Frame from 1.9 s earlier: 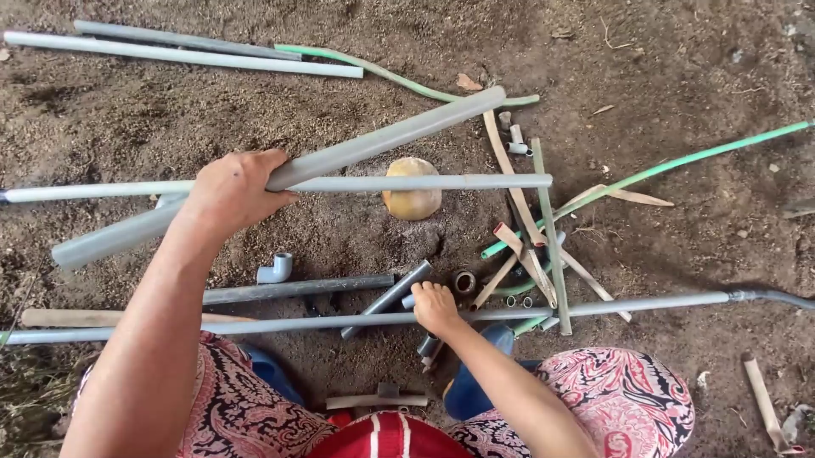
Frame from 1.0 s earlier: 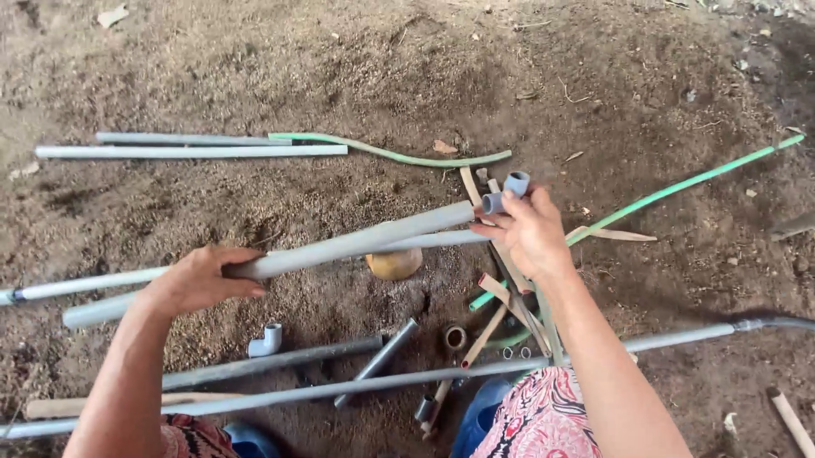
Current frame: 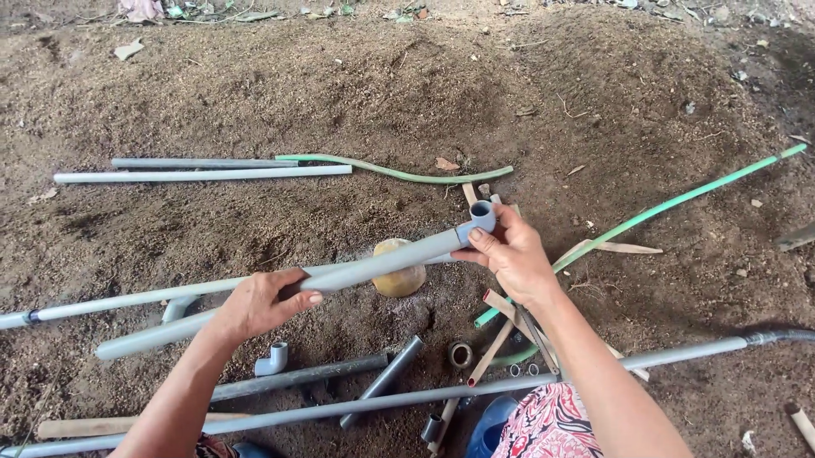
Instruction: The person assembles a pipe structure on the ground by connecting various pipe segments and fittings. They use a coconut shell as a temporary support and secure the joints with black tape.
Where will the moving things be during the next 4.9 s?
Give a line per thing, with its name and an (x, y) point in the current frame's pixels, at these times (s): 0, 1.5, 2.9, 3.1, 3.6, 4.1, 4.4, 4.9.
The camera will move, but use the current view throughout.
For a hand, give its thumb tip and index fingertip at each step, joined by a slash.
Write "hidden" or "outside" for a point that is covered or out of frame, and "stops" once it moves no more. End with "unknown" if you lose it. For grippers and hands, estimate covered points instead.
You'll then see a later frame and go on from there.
thick grey PVC pipe: (283, 295) (277, 298) (269, 296) (271, 297) (258, 292) (277, 293) (279, 287) (284, 296)
grey PVC elbow fitting: (479, 221) (472, 241) (477, 242) (477, 234) (498, 285) (484, 337) (459, 354) (459, 354)
short straight green hose: (528, 308) (528, 308) (528, 308) (528, 308) (528, 308) (528, 308) (528, 308) (554, 264)
left hand: (318, 299)/(311, 291) (330, 301)/(324, 277) (333, 300)/(324, 277) (335, 301)/(325, 278) (312, 291)/(299, 285) (319, 298)/(309, 293) (316, 297)/(307, 291) (319, 307)/(318, 292)
right hand: (475, 227)/(479, 211) (478, 230)/(469, 220) (470, 235)/(465, 228) (475, 224)/(470, 218) (494, 296)/(496, 284) (488, 344)/(488, 332) (532, 285)/(529, 276) (559, 336)/(562, 335)

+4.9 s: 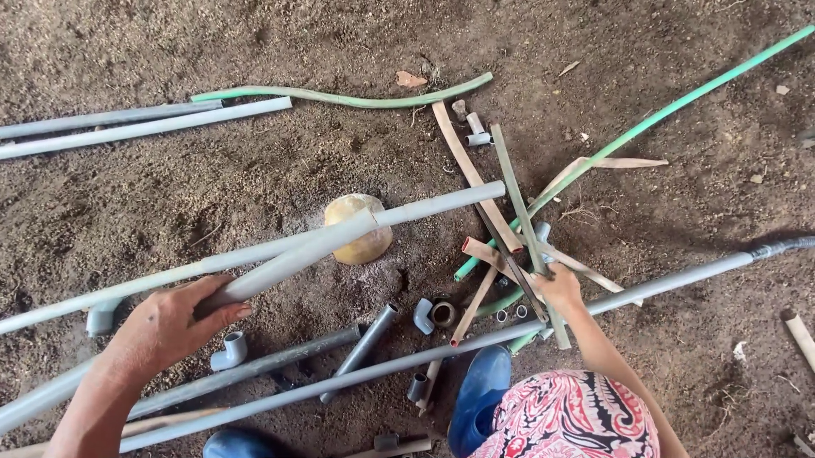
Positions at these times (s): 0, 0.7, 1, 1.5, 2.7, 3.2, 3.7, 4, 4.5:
thick grey PVC pipe: (185, 309) (179, 314) (176, 330) (113, 351) (136, 329) (141, 330) (145, 317) (153, 299) (141, 298)
short straight green hose: (528, 237) (605, 188) outside hidden hidden hidden (424, 346) (489, 284) (599, 227)
left hand: (237, 314)/(235, 291) (245, 314)/(240, 300) (258, 325)/(254, 299) (219, 338)/(215, 301) (226, 324)/(222, 289) (233, 317)/(225, 286) (235, 310)/(226, 276) (234, 296)/(223, 254) (231, 294)/(227, 246)
right hand: (536, 279)/(539, 277) (565, 223)/(564, 222) (760, 61)/(745, 86) (521, 164)/(525, 168) (417, 180)/(409, 186) (409, 176)/(403, 188) (432, 159)/(417, 178) (445, 154)/(431, 176) (464, 145)/(451, 171)

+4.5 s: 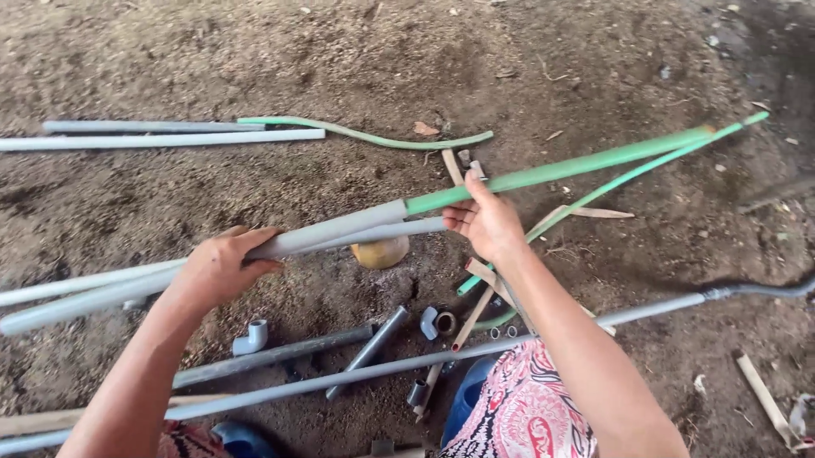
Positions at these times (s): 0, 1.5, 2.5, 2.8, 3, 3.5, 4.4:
thick grey PVC pipe: (206, 263) (175, 284) (230, 278) (225, 278) (226, 280) (215, 280) (159, 307)
short straight green hose: (560, 169) (609, 166) (511, 247) (501, 254) stops
long flattened tan hose: (490, 293) (490, 293) (490, 293) (490, 293) (490, 293) (490, 293) (460, 296)
left hand: (276, 270)/(277, 232) (247, 287)/(247, 246) (252, 297)/(255, 269) (253, 300)/(259, 268) (254, 304)/(256, 269) (250, 299)/(254, 264) (231, 306)/(237, 289)
right hand: (470, 168)/(457, 188) (550, 173)/(554, 184) (513, 284)/(516, 283) (482, 313)/(501, 290) (490, 308)/(498, 293) (514, 315)/(522, 296) (457, 327)/(442, 310)

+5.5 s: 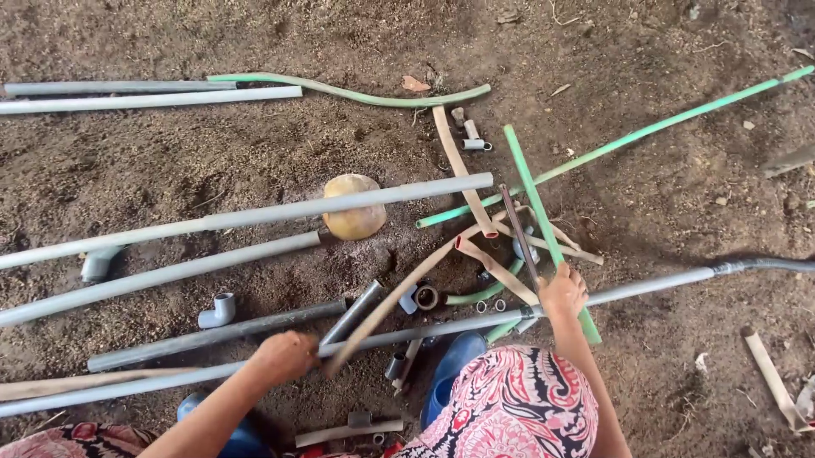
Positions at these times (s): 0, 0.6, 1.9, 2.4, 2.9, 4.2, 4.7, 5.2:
short dark grey pipe: (349, 319) (349, 319) (349, 319) (349, 319) (349, 319) (349, 319) (349, 319) (356, 338)
long light grey jointed pipe: (229, 220) (229, 220) (32, 281) (21, 276) (128, 257) (113, 240) (164, 244) (164, 244)
dark narrow saw blade: (520, 239) (523, 234) hidden (435, 148) (384, 174) (403, 305) (406, 271) (423, 278)
left hand: (314, 361)/(309, 354) (328, 397)/(316, 393) (222, 227)/(230, 238) (156, 242)/(164, 254) (126, 252)/(125, 267) (238, 253)/(234, 244) (258, 297)/(252, 272) (359, 328)/(347, 316)
right hand: (542, 278)/(559, 268) (512, 280)/(541, 267) unknown

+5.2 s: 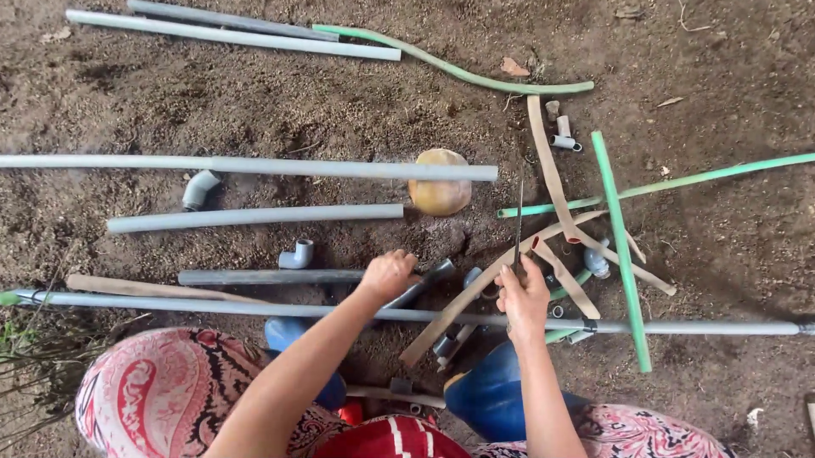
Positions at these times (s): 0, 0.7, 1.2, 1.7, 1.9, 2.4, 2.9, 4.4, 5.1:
short straight green hose: (621, 249) (621, 249) (621, 249) (621, 249) (621, 249) (621, 249) (614, 216) (703, 146) (668, 184)
short dark grey pipe: (410, 291) (411, 285) (404, 222) (389, 258) (387, 260) (389, 250) (382, 251) (427, 264) (406, 250)
dark narrow saw blade: (518, 235) (527, 234) (523, 226) (590, 247) (579, 263) (561, 279) stops
left hand: (416, 282)/(407, 267) (430, 291)/(419, 269) (434, 224)/(421, 202) (419, 263)/(415, 239) (418, 262)/(414, 238) (415, 259)/(413, 235) (411, 257)/(406, 233) (460, 270)/(455, 241) (448, 258)/(445, 227)
right hand: (505, 267)/(521, 258) (503, 269)/(516, 259) (498, 259)/(513, 249) (544, 275)/(563, 275) (532, 287)/(561, 289) (592, 202)/(607, 202) (603, 234)/(603, 241) (537, 183)/(525, 204) (511, 189)/(498, 210)

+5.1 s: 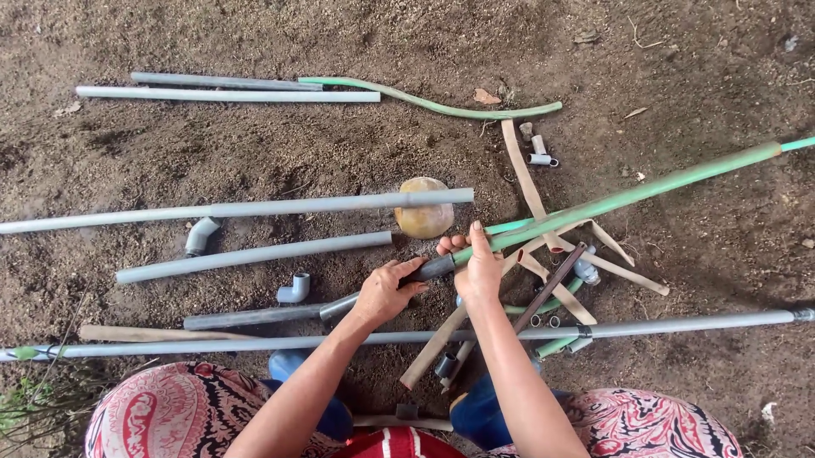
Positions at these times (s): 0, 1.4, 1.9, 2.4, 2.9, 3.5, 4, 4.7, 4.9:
short straight green hose: (618, 201) (567, 226) (597, 180) (455, 153) (455, 204) (575, 200) (573, 213) (548, 206) (527, 199)
short dark grey pipe: (386, 286) (369, 274) (417, 215) (670, 195) (648, 176) (752, 203) (733, 231) (702, 200) (681, 183)
long light grey jointed pipe: (229, 210) (229, 210) (229, 210) (229, 210) (229, 210) (252, 205) (254, 207) (233, 214) (231, 214)
left hand: (429, 290)/(424, 260) (411, 277)/(411, 248) (390, 254)/(389, 207) (337, 189)/(295, 131) (373, 231)/(359, 215) (420, 215)/(412, 185) (371, 216)/(378, 195) (375, 223)/(377, 206) (373, 224)/(375, 204)
right hand: (480, 218)/(470, 239) (457, 233)/(462, 238) (494, 178)/(491, 183) (574, 188)/(567, 178) (542, 197)/(534, 191) (546, 207)/(523, 189) (544, 214)/(526, 199) (498, 209)/(477, 202) (482, 207)/(459, 196)

